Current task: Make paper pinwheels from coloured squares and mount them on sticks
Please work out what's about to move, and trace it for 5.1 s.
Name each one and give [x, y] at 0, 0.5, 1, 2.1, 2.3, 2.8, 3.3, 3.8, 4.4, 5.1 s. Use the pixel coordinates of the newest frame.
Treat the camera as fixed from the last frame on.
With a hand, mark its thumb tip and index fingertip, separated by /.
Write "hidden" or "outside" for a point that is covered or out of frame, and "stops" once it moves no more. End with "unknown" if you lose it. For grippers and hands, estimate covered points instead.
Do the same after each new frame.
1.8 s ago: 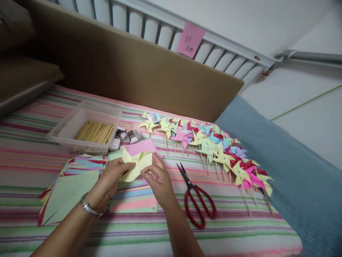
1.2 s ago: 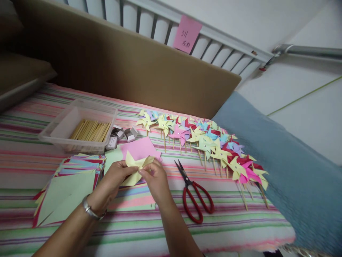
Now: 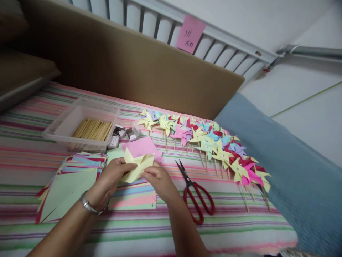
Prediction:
pale yellow paper pinwheel: [138, 166] [140, 168] [141, 169] [146, 183] [149, 179] [147, 169] [142, 168] [127, 157] [129, 160] [133, 162]
left hand: [140, 164]/[139, 164] [142, 168]/[141, 168] [143, 168]/[141, 170] [147, 185]/[149, 185] [147, 176]/[146, 173] [150, 169]/[150, 168] [145, 166]/[145, 165] [130, 157]/[125, 160] [132, 159]/[129, 160] [136, 162]/[135, 161]
right hand: [142, 173]/[139, 176] [143, 171]/[145, 174] [143, 169]/[147, 173] [150, 184]/[143, 164] [150, 177]/[148, 161] [151, 167]/[153, 154] [145, 167]/[148, 158] [142, 170]/[137, 163] [142, 172]/[134, 165] [137, 174]/[133, 174]

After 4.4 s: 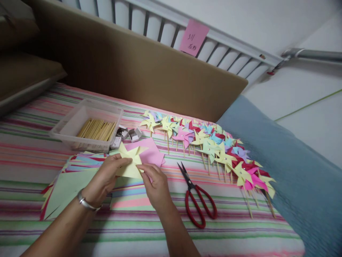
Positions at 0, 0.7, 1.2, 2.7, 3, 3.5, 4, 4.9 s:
pale yellow paper pinwheel: [131, 161] [135, 163] [141, 168] [141, 163] [140, 162] [148, 170] [144, 167] outside
left hand: [135, 159]/[132, 160] [139, 162]/[137, 162] [145, 169]/[146, 166] [142, 164]/[142, 164] [142, 164]/[142, 161] [146, 171]/[146, 176] [141, 166]/[143, 168] [3, 121]/outside
right hand: [144, 173]/[136, 165] [139, 175]/[136, 174] [145, 170]/[145, 172] [142, 170]/[141, 168] [154, 162]/[155, 161] [151, 165]/[150, 166] [155, 163]/[152, 164] [134, 136]/[131, 140]

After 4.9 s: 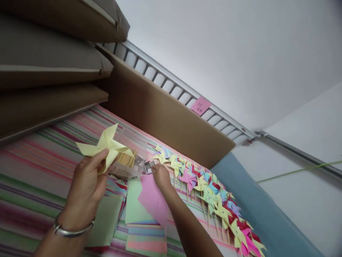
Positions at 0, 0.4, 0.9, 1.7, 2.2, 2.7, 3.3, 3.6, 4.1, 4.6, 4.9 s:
pale yellow paper pinwheel: [107, 148] [111, 148] [117, 150] [152, 180] [165, 199] [165, 201] [166, 202] stops
left hand: [112, 149]/[107, 150] [116, 149]/[111, 153] [120, 151]/[117, 152] [155, 181]/[153, 179] [168, 201]/[164, 197] [170, 203]/[167, 200] [171, 204]/[170, 202] [174, 205]/[173, 202] [174, 205]/[172, 198] stops
right hand: [154, 169]/[150, 172] [144, 168]/[145, 165] [143, 166]/[145, 165] [173, 203]/[172, 199] [173, 208]/[171, 199] [171, 207]/[170, 198] [173, 207]/[173, 198] [173, 206]/[174, 199] [172, 206]/[175, 201] [171, 204]/[168, 200] [172, 205]/[170, 204]

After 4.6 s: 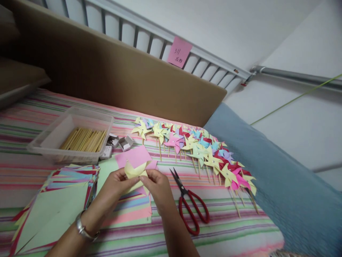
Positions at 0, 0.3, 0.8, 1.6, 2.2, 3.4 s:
left hand: [142, 176]/[143, 169] [142, 176]/[143, 170] [140, 178]/[142, 171] [140, 178]/[141, 173] [139, 179]/[141, 171] [139, 180]/[140, 176]
right hand: [141, 176]/[139, 173] [141, 177]/[140, 176] [140, 178]/[143, 182] [140, 178]/[144, 184] [141, 179]/[144, 185] [141, 181]/[141, 183]

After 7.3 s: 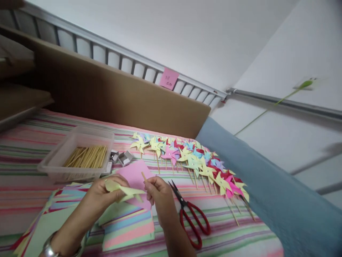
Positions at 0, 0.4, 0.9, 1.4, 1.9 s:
pale yellow paper pinwheel: [125, 191] [137, 191] stops
left hand: [128, 188]/[127, 192] [137, 185]/[139, 187] stops

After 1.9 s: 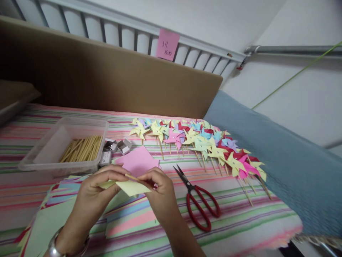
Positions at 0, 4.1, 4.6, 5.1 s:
pale yellow paper pinwheel: [128, 187] [158, 130] [155, 132] [155, 132]
wooden stick: [136, 179] [162, 150] [159, 151] [159, 151]
left hand: [125, 180]/[127, 182] [83, 158]/[81, 153] [44, 159]/[34, 158] outside
right hand: [136, 180]/[136, 182] [168, 166]/[163, 163] unknown

